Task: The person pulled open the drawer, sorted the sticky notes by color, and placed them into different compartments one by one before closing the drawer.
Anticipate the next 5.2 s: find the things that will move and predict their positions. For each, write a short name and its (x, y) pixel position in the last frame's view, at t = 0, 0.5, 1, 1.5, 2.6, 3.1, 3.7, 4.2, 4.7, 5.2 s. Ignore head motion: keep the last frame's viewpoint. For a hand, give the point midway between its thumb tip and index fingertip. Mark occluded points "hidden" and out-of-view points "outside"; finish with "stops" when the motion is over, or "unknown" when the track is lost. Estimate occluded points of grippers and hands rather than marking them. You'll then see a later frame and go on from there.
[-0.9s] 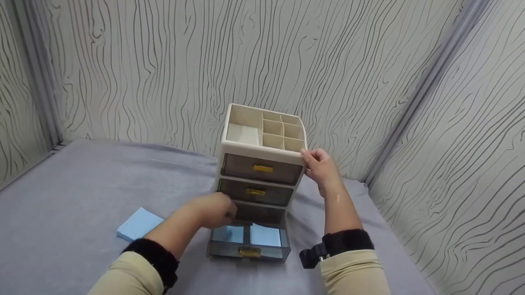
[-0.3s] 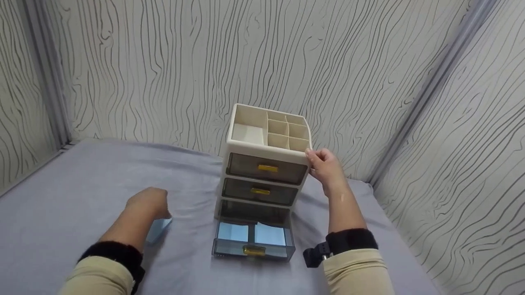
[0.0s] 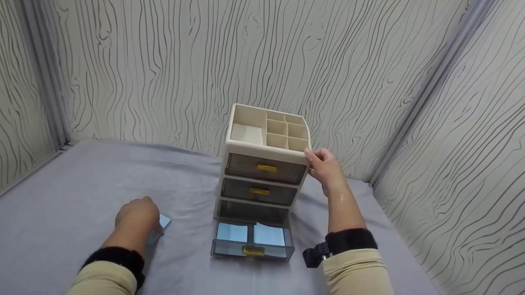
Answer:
blue sticky note pad: (160, 225) (158, 224) (156, 221) (169, 218) (242, 221) (238, 231) (242, 232) (244, 233) (240, 228) (235, 222)
left hand: (160, 228) (157, 234) (158, 221) (176, 215) (246, 217) (242, 228) (244, 230) (252, 225) (260, 235) (263, 261)

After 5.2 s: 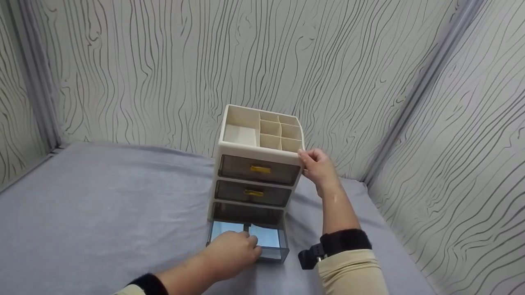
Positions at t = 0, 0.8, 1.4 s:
translucent gray drawer with yellow handle: (248, 244) (248, 241) (249, 228)
left hand: (258, 263) (259, 255) (260, 242)

